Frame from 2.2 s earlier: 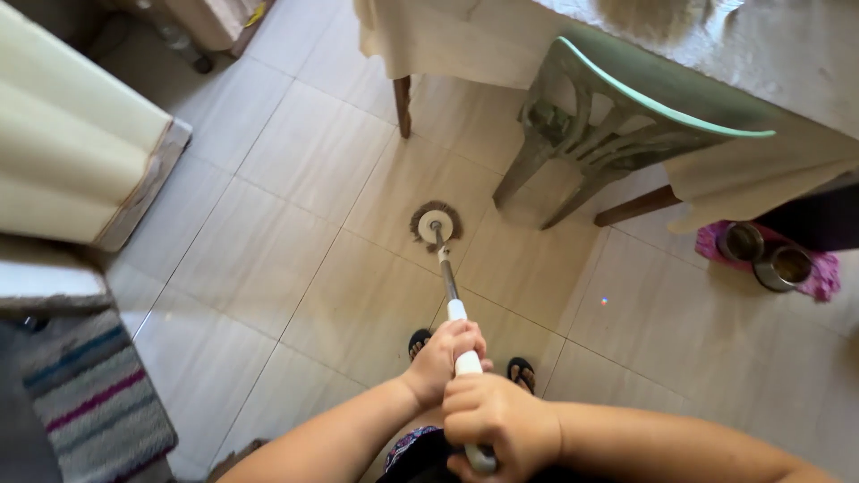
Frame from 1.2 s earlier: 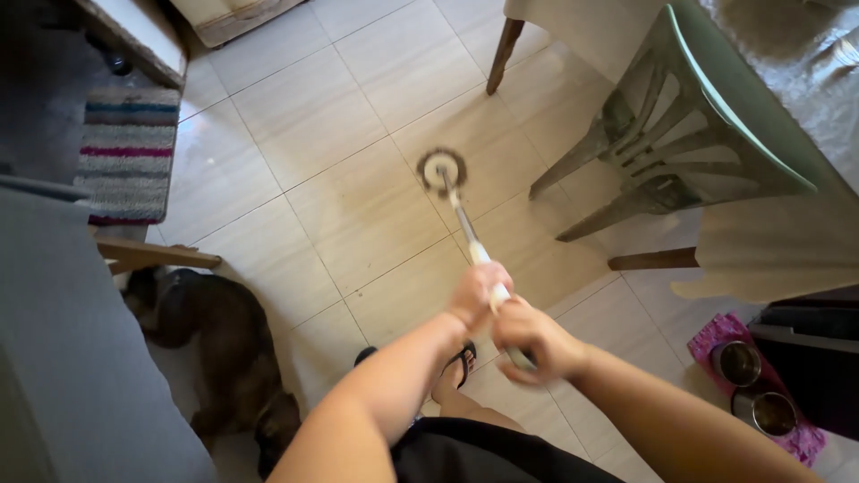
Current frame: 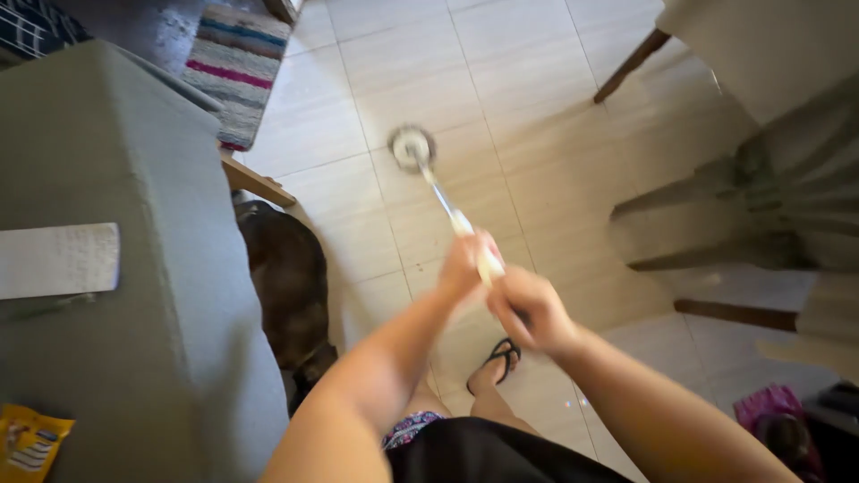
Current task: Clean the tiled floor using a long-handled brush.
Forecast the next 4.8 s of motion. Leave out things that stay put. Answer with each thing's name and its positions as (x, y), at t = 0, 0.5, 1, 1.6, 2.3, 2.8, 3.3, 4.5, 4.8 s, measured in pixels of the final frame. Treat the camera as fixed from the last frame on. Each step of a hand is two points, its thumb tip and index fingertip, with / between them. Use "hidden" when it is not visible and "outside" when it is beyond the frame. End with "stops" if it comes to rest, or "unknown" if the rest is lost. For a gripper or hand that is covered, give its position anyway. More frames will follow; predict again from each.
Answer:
long-handled round floor brush: (451, 211) (392, 206) (331, 216) (275, 169) (276, 199) (350, 237) (382, 147) (454, 217) (479, 207)
left hand: (489, 241)/(495, 260) (445, 253)/(441, 254) (387, 258)/(393, 276) (309, 193)/(321, 200) (346, 239)/(341, 239) (408, 274)/(413, 287) (423, 182)/(428, 193) (488, 264)/(496, 272) (516, 245)/(520, 257)
right hand: (500, 299)/(501, 310) (433, 293)/(428, 297) (370, 324)/(372, 328) (302, 249)/(304, 248) (313, 285)/(323, 283) (413, 348)/(413, 357) (401, 225)/(402, 228) (493, 340)/(490, 344) (522, 309)/(526, 313)

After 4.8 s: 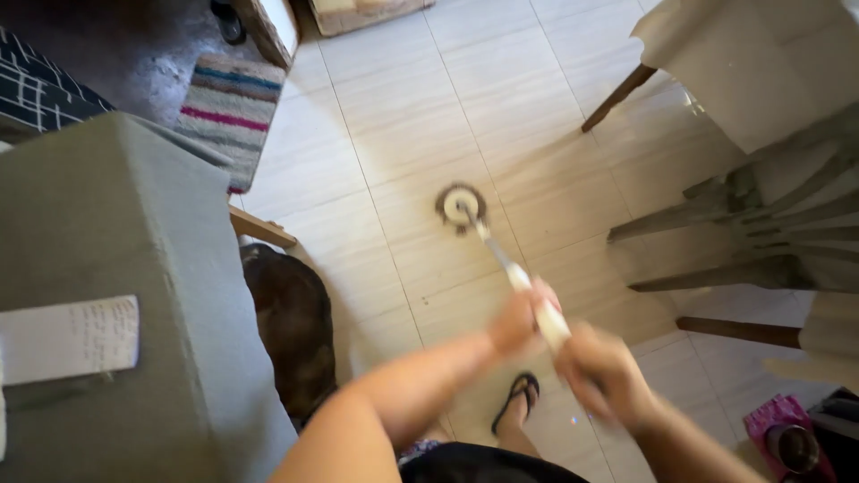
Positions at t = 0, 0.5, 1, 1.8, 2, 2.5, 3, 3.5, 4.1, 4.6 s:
long-handled round floor brush: (507, 263) (556, 237) (658, 312) (702, 348) (655, 282) (738, 224) outside (585, 392) (528, 407) (512, 362)
left hand: (543, 297)/(549, 308) (567, 256)/(580, 268) (694, 360)/(689, 364) (745, 413)/(746, 409) (665, 315)/(667, 322) (744, 209)/(757, 181) (577, 335)/(515, 295) (483, 316)/(419, 319) (453, 311)/(428, 276) (579, 404)/(587, 403)
right hand: (574, 379)/(579, 384) (605, 333)/(622, 341) (772, 461)/(786, 460) outside (750, 415)/(767, 414) (812, 215)/(834, 206) outside outside unknown

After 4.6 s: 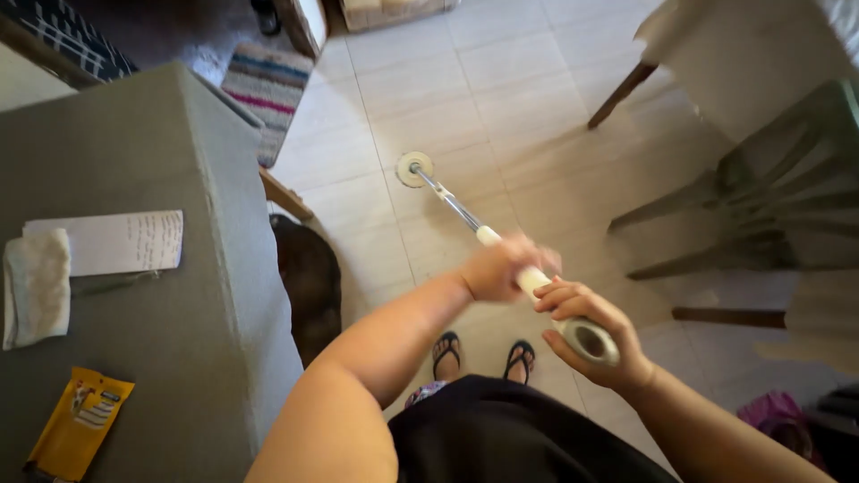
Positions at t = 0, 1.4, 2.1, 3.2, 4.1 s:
long-handled round floor brush: (476, 227) (439, 200) (523, 221) (539, 261) (499, 275)
left hand: (538, 281)/(543, 276) (467, 224)/(470, 233) (546, 243)/(549, 253) (571, 315)/(574, 314) (536, 315)/(528, 312)
right hand: (544, 340)/(556, 320) (472, 289)/(470, 273) (559, 318)/(560, 303) (583, 342)/(567, 343) (539, 349)/(529, 341)

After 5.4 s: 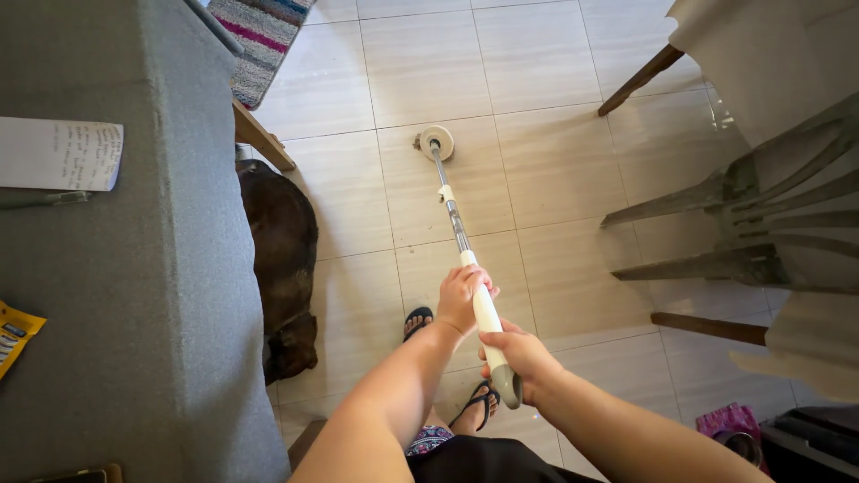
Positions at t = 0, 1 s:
long-handled round floor brush: (463, 246) (438, 237)
left hand: (495, 291)/(486, 288) (461, 274)/(461, 283)
right hand: (483, 330)/(481, 315) (452, 325)/(452, 311)

